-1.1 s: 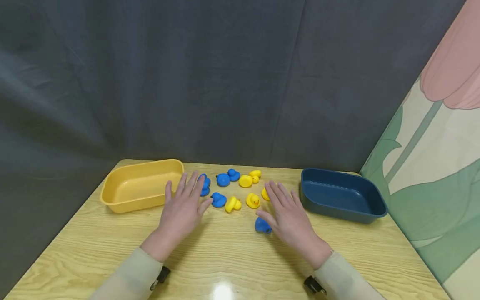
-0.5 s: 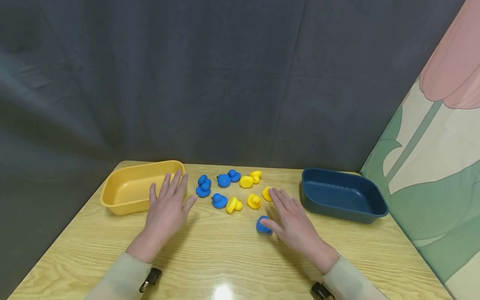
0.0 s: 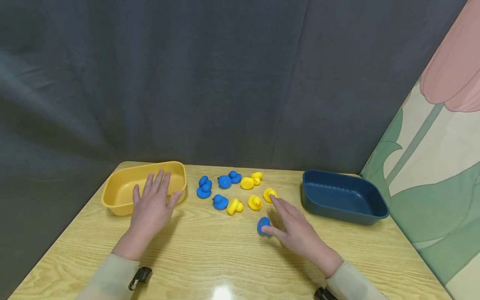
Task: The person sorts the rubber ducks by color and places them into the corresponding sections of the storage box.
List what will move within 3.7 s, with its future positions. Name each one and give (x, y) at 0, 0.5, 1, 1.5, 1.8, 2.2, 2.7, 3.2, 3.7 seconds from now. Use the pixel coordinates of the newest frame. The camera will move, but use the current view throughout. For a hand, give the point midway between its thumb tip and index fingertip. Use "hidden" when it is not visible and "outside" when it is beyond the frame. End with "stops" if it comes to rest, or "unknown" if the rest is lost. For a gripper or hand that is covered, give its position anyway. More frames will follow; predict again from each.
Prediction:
yellow plastic tray: (144, 187) (144, 187) (144, 187) (144, 187) (144, 188) (145, 187) (157, 187) (166, 187) (166, 188)
blue rubber duck: (265, 226) (265, 226) (265, 226) (265, 226) (265, 226) (266, 227) (265, 227) (265, 224) (252, 205)
left hand: (179, 183) (160, 179) (140, 177) (120, 180) (113, 183) (115, 183) (129, 180) (139, 178) (135, 180)
right hand: (272, 211) (271, 216) (270, 218) (270, 220) (269, 222) (268, 225) (267, 226) (266, 223) (255, 204)

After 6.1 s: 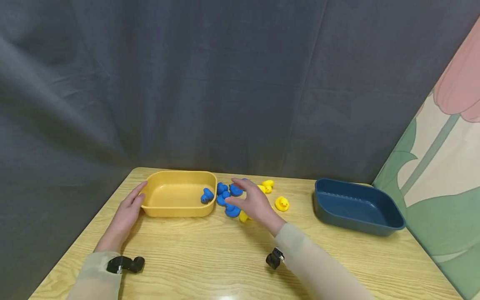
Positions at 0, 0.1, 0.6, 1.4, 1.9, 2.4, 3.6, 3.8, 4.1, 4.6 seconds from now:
blue rubber duck: (233, 211) (233, 211) (233, 211) (233, 210) (233, 210) (233, 209) (232, 203) (231, 199) (228, 195) (218, 195)
right hand: (233, 189) (236, 190) (237, 199) (237, 208) (236, 210) (237, 211) (236, 203) (235, 200) (232, 197) (223, 196)

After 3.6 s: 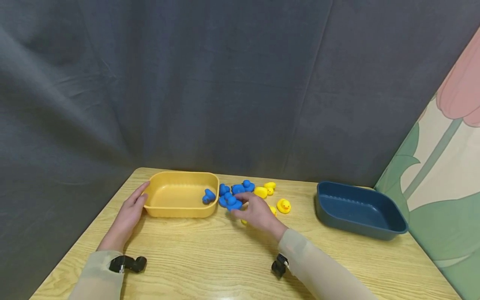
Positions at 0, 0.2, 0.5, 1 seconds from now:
blue rubber duck: (234, 204) (232, 200) (229, 196) (220, 196)
right hand: (238, 205) (237, 201) (234, 198) (225, 196)

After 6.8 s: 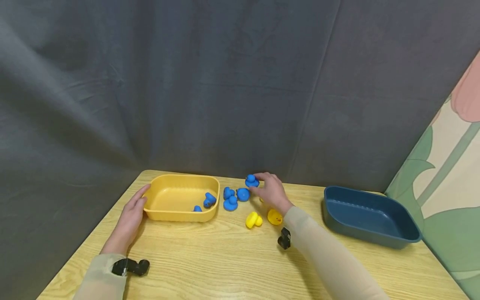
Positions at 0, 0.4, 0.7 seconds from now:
blue rubber duck: (252, 182) (241, 179) (233, 180)
right hand: (257, 182) (246, 180) (238, 181)

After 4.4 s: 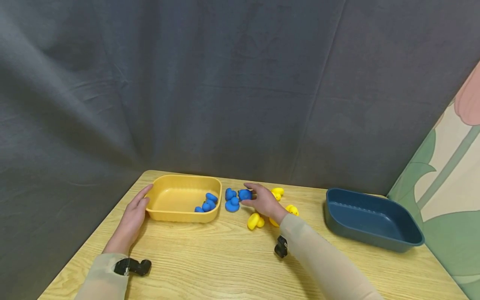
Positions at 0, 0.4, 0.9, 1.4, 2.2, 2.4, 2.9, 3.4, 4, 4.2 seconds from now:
blue rubber duck: (245, 195) (245, 196) (245, 199) (247, 191) (232, 184) (227, 184) (214, 191) (209, 194) (193, 191) (193, 191)
right hand: (248, 193) (248, 196) (249, 199) (252, 191) (237, 184) (231, 185) (219, 190) (216, 189) (231, 183) (235, 182)

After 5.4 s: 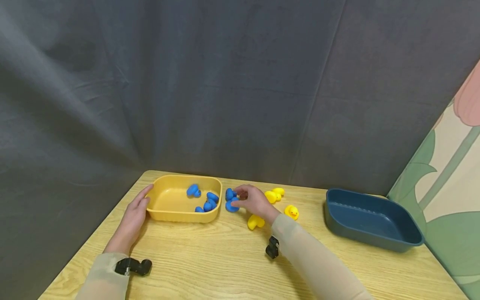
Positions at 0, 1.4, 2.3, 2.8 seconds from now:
blue rubber duck: (233, 205) (235, 203) (230, 192) (220, 190)
right hand: (238, 197) (242, 200) (238, 190) (227, 188)

